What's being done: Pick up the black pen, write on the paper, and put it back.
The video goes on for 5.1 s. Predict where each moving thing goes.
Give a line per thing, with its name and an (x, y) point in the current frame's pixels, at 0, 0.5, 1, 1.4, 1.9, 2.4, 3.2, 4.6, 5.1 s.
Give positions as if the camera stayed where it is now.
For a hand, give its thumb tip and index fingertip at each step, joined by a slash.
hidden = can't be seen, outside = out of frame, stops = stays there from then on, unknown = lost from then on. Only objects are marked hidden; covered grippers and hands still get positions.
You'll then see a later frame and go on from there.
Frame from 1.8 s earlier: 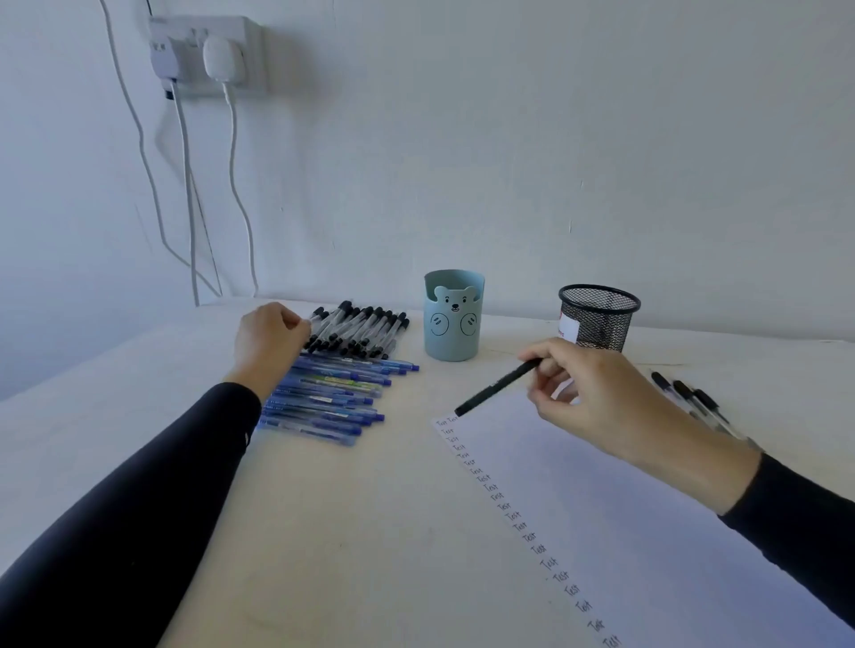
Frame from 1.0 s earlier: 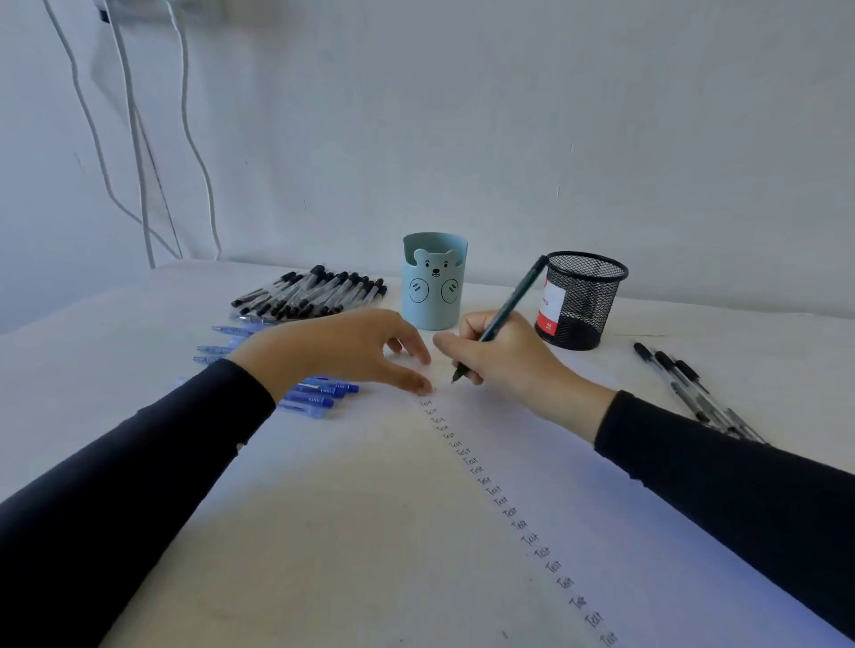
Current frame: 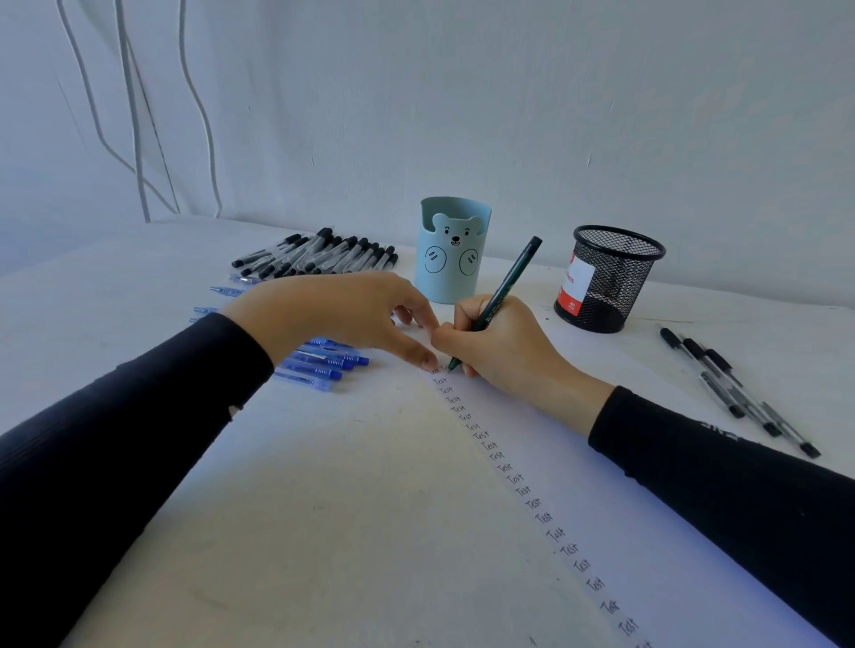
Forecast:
dark green-black pen: (496, 303) (498, 303) (499, 298) (541, 281) outside hidden hidden hidden hidden
left hand: (438, 365)/(444, 337) (439, 366)/(446, 336) (442, 366)/(449, 335) (441, 369)/(448, 343) outside outside outside unknown
right hand: (440, 331)/(470, 349) (442, 331)/(474, 348) (442, 329)/(478, 344) (470, 287)/(487, 316) outside unknown

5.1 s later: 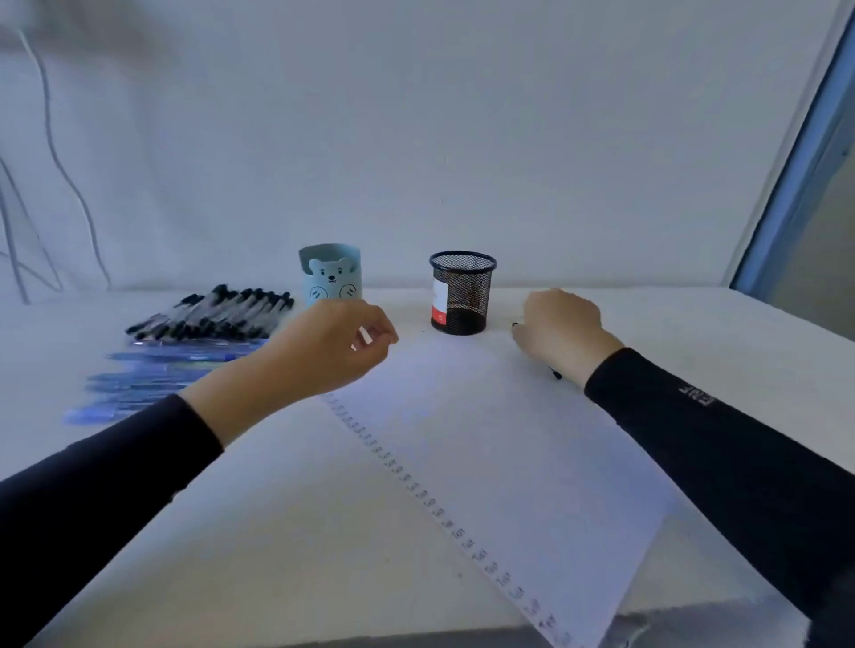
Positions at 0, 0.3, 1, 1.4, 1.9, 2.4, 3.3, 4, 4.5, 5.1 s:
clear pen with black grip: hidden hidden (467, 303) (399, 287) (378, 308) (365, 318) (362, 318) (363, 318) (380, 310) (387, 362)
left hand: (385, 337)/(396, 340) (366, 344)/(377, 346) (343, 356)/(350, 353) (328, 360)/(334, 360) (328, 360)/(327, 359) (327, 361)/(332, 352) stops
right hand: (532, 321)/(537, 331) (539, 343)/(542, 347) (487, 212)/(422, 283) (368, 247)/(332, 280) (305, 328)/(336, 353) (321, 360)/(342, 372) (320, 359)/(342, 371) (324, 358)/(346, 369) (335, 329)/(342, 361) (380, 369)/(373, 362)

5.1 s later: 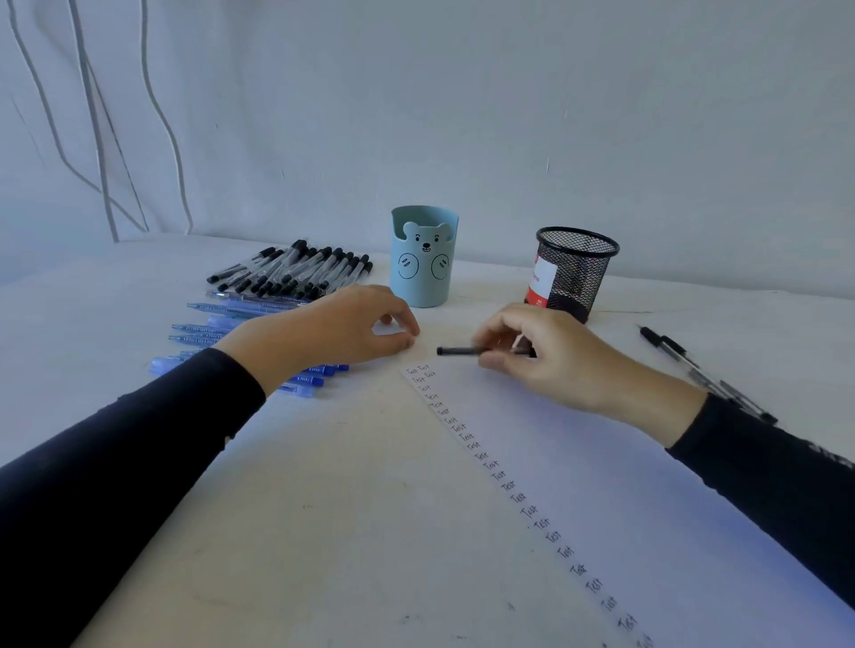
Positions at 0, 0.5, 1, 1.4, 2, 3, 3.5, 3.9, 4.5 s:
clear pen with black grip: (492, 351) (505, 376) (516, 378) (480, 317) (254, 241) hidden hidden hidden hidden
clear pen with black grip: (719, 381) (719, 381) (719, 381) (616, 295) (531, 356) (573, 287) (494, 306) (481, 311) (478, 311)
left hand: (412, 339)/(421, 332) (477, 360)/(477, 343) (502, 388)/(499, 378) (472, 327)/(478, 315) (252, 244)/(242, 251) (423, 324)/(430, 312) (424, 354)/(426, 330) stops
right hand: (480, 357)/(473, 348) (665, 339)/(652, 340) (634, 340)/(655, 347) (614, 301)/(615, 317) (491, 337)/(522, 353) (539, 245)/(485, 271) (417, 331)/(459, 356) (422, 337)/(455, 359) (416, 341)/(451, 362)

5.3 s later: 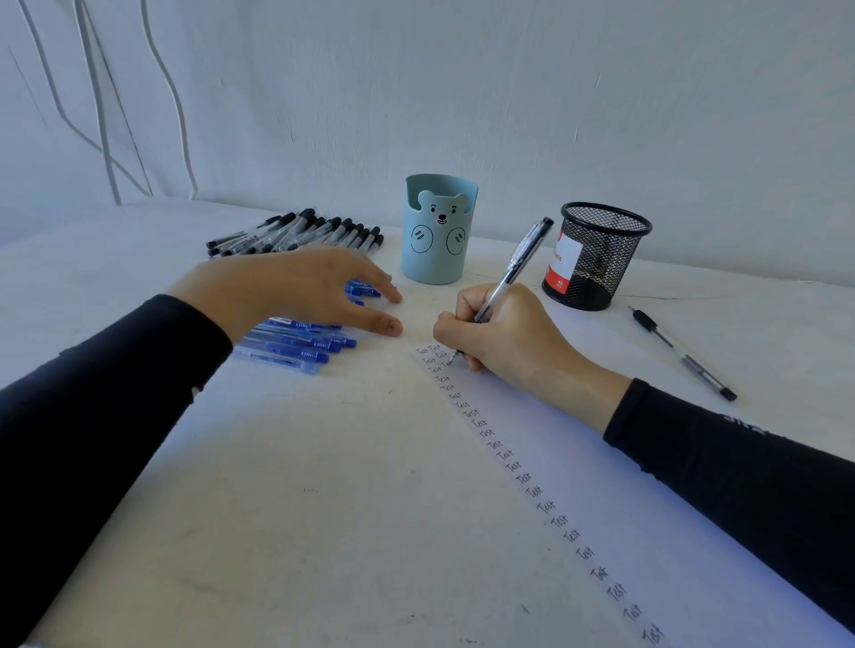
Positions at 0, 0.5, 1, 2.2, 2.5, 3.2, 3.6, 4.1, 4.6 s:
clear pen with black grip: (502, 289) (504, 288) (523, 280) (522, 351) (525, 349) (277, 195) (264, 228) hidden hidden
clear pen with black grip: (683, 354) (683, 354) (683, 354) (683, 353) (683, 353) (562, 292) (582, 327) (598, 320) (555, 297)
left hand: (402, 325)/(408, 299) (402, 326)/(408, 298) (401, 327)/(408, 299) (465, 315)/(472, 309) (511, 361)/(506, 345) (277, 194)/(271, 199) (260, 216)/(255, 237) (261, 206)/(265, 218) (444, 343)/(446, 314)
right hand: (437, 319)/(472, 340) (440, 318)/(478, 336) (450, 287)/(470, 332) (630, 302)/(649, 318) (686, 325)/(687, 336) (579, 271)/(567, 250) (579, 200)/(495, 256) (559, 247)/(512, 264) (456, 296)/(473, 327)

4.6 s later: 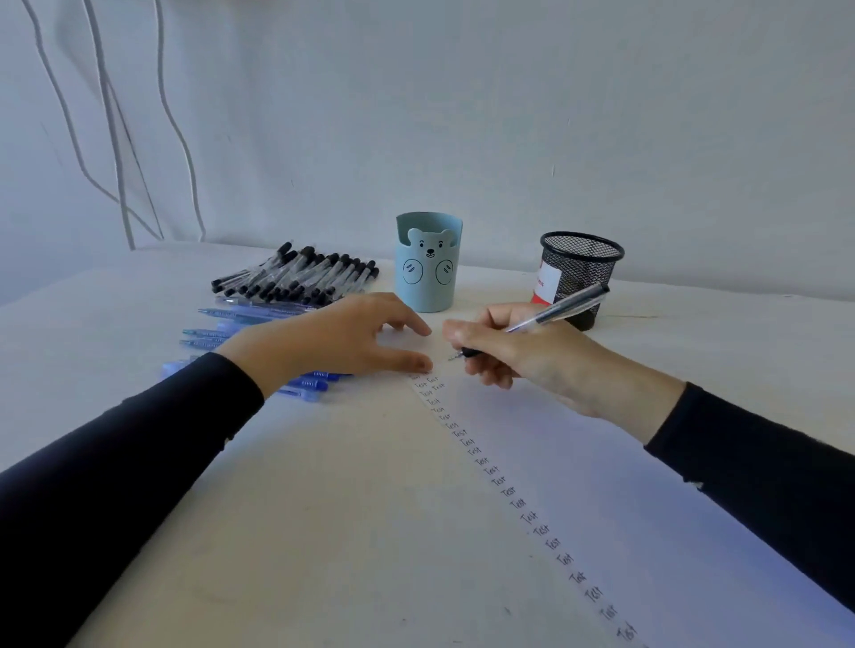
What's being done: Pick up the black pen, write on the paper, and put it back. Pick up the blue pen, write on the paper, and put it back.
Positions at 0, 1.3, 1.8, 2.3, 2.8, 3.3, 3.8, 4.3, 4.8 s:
clear pen with black grip: (530, 322) (487, 325) (484, 324) (485, 323) (489, 320) (499, 317) (506, 288) (492, 361) (505, 356)
left hand: (434, 368)/(436, 340) (407, 376)/(422, 342) (408, 375)/(423, 340) (407, 376)/(424, 341) (407, 376)/(423, 342) (406, 376)/(422, 343) (408, 380)/(424, 344) (406, 377)/(423, 343) (483, 368)/(485, 353)
right hand: (441, 324)/(458, 352) (433, 353)/(455, 369) (428, 354)/(458, 371) (430, 357)/(460, 372) (435, 353)/(462, 366) (440, 336)/(457, 363) (492, 289)/(472, 298) (488, 361)/(455, 337) (553, 301)/(517, 297)

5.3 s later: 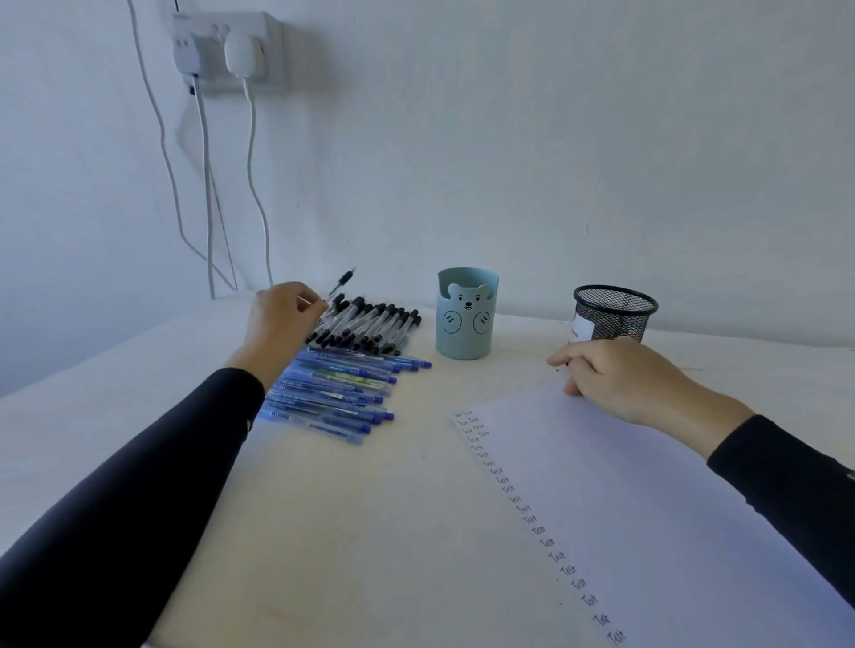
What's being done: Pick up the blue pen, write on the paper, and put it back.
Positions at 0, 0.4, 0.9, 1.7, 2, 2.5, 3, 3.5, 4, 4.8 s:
blue pen: (386, 358) (386, 358) (425, 340) (615, 390) (541, 380) (542, 379) (531, 385) stops
left hand: (324, 302)/(319, 305) (332, 305)/(318, 327) (325, 292)/(320, 306) (468, 421)/(475, 398) (468, 424)/(476, 398) (457, 421)/(469, 398) (450, 418)/(463, 392) stops
right hand: (575, 353)/(543, 360) (454, 361)/(441, 359) (459, 329)/(460, 330) (584, 286)/(551, 316) (537, 339)/(485, 373) (486, 390)/(517, 409) (473, 393)/(504, 419) (473, 396)/(505, 419) (475, 399)/(511, 419) (481, 398)/(514, 415)

